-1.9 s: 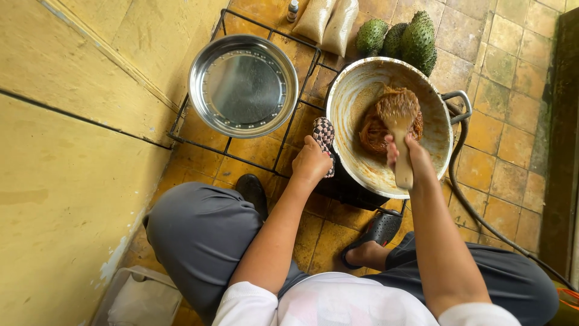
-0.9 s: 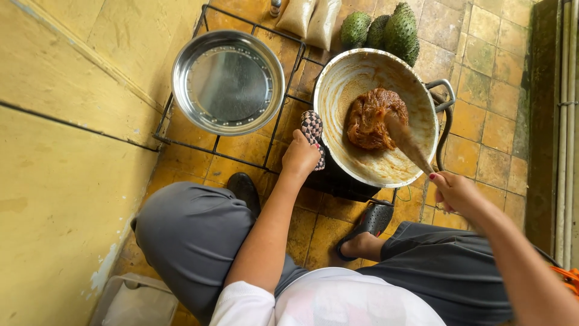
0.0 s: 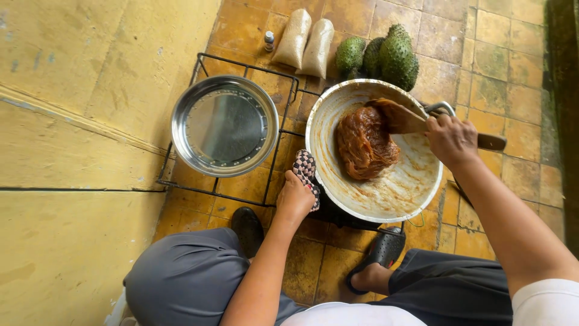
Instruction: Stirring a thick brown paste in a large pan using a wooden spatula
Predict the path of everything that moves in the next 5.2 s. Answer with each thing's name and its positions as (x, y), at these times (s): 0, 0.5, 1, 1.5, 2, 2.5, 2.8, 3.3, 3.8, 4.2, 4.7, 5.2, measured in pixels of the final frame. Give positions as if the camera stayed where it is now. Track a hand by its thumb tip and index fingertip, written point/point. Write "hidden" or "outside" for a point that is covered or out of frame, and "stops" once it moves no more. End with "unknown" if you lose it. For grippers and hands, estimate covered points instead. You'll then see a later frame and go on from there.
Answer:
wooden spatula: (430, 128) (417, 172) (454, 151) (469, 151) (454, 165) (364, 177) (387, 152) (427, 203) (440, 156) (410, 163) (412, 162) (452, 165)
right hand: (426, 133)/(432, 126) (420, 177)/(420, 175) (455, 154)/(460, 161) (464, 154)/(468, 163) (449, 172)/(454, 165) (361, 173)/(362, 184) (390, 149)/(376, 156) (429, 198)/(414, 213) (443, 173)/(457, 172) (407, 165)/(413, 168) (412, 167)/(408, 163) (440, 170)/(453, 168)

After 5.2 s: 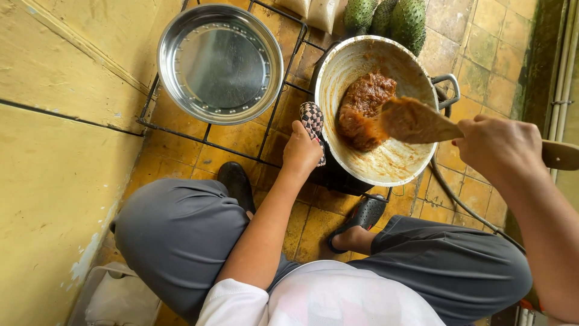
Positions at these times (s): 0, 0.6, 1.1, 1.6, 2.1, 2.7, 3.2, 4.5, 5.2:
wooden spatula: (466, 134) (460, 137) (450, 130) (419, 125) (432, 136) (459, 135) (449, 137) (478, 137) (359, 132)
right hand: (455, 138)/(465, 138) (460, 143)/(465, 146) (451, 138)/(454, 146) (421, 141)/(424, 138) (437, 144)/(441, 146) (464, 138)/(463, 155) (452, 141)/(452, 151) (475, 139)/(474, 143) (360, 130)/(353, 138)

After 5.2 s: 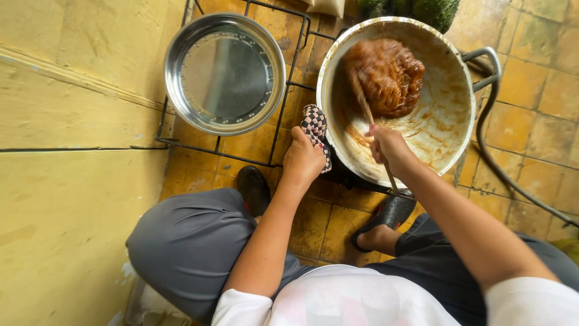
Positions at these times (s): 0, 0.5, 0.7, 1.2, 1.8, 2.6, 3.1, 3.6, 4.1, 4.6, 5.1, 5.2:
wooden spatula: (373, 129) (430, 140) (439, 155) (474, 138) (515, 168) (461, 63) (445, 94) (436, 112) (440, 133) (522, 104) (457, 145) (433, 147)
right hand: (374, 126)/(368, 135) (439, 136)/(419, 139) (449, 151)/(428, 155) (490, 137)/(452, 149) (500, 171)/(521, 182) (453, 75)/(458, 65) (441, 92)/(444, 96) (427, 122)/(428, 117) (433, 134)/(439, 136) (522, 102)/(530, 115) (444, 153)/(455, 148) (426, 153)/(431, 153)

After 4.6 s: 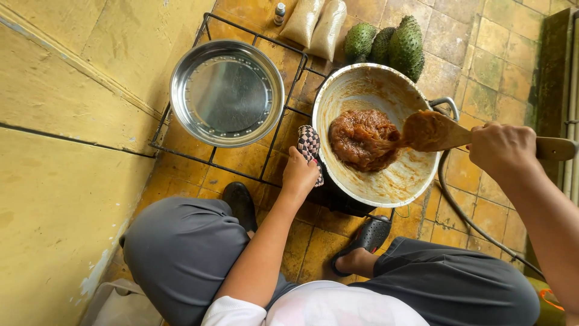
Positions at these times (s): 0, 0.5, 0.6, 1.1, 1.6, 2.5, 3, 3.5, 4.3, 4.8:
wooden spatula: (479, 139) (429, 172) (409, 173) (378, 135) (416, 203) (430, 198) (386, 144) (383, 129) (381, 174) (397, 183)
right hand: (480, 138)/(486, 149) (418, 178)/(427, 176) (403, 178)/(407, 178) (383, 129)/(365, 141) (420, 192)/(401, 200) (454, 205)/(426, 193) (390, 151)/(391, 147) (383, 140)/(386, 138) (389, 185)/(392, 182) (402, 197)/(407, 191)

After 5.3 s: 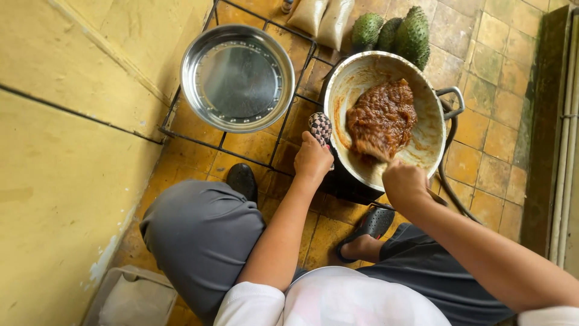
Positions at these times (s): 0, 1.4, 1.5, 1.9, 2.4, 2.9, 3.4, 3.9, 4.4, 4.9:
wooden spatula: (394, 168) (380, 157) (375, 150) (386, 159) (437, 124) (472, 141) (464, 162) (437, 110) (436, 130) (420, 151)
checkered pot holder: (320, 129) (319, 132) (320, 132) (319, 131) (321, 130) (319, 133) (316, 136) (312, 134) (308, 133) (309, 125)
large metal pan: (385, 122) (387, 123) (388, 123) (385, 122) (387, 123) (387, 124) (386, 120) (382, 105) (380, 115) (383, 121)
left hand: (325, 146)/(312, 141) (322, 147)/(310, 141) (324, 147)/(311, 141) (322, 147)/(310, 141) (325, 144)/(312, 140) (323, 146)/(309, 140) (319, 151)/(303, 144) (318, 147)/(295, 139) (312, 146)/(296, 140) (315, 141)/(298, 128)
right hand: (401, 180)/(404, 176) (388, 169)/(391, 167) (383, 164)/(384, 160) (402, 169)/(399, 172) (436, 128)/(441, 139) (470, 141)/(473, 151) (462, 165)/(469, 173) (432, 116)/(435, 106) (446, 132)/(438, 123) (429, 165)/(422, 151)

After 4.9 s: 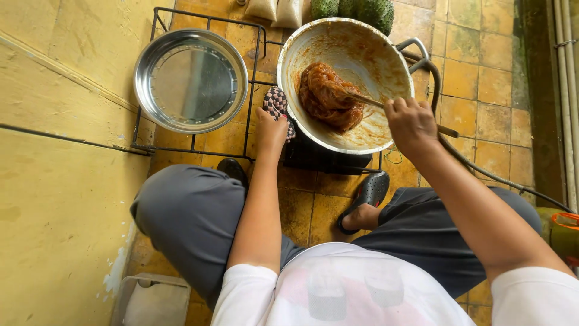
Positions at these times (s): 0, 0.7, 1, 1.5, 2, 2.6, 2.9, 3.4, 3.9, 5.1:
wooden spatula: (389, 108) (384, 113) (401, 110) (403, 101) (416, 83) (390, 65) (408, 103) (454, 66) (428, 108) (384, 116)
left hand: (284, 119)/(267, 111) (278, 115)/(263, 111) (279, 116)/(261, 111) (278, 122)/(254, 118) (276, 130)/(264, 130) (273, 125)/(263, 123) (275, 127)/(268, 126) (276, 127)/(266, 122) (277, 127)/(262, 120) (279, 124)/(264, 116)
right hand: (400, 120)/(391, 107) (394, 127)/(387, 117) (417, 121)/(401, 117) (414, 105)/(391, 98) (420, 81)/(414, 80) (385, 66)/(382, 66) (407, 108)/(399, 106) (457, 65)/(458, 64) (424, 115)/(424, 107) (388, 113)/(378, 117)

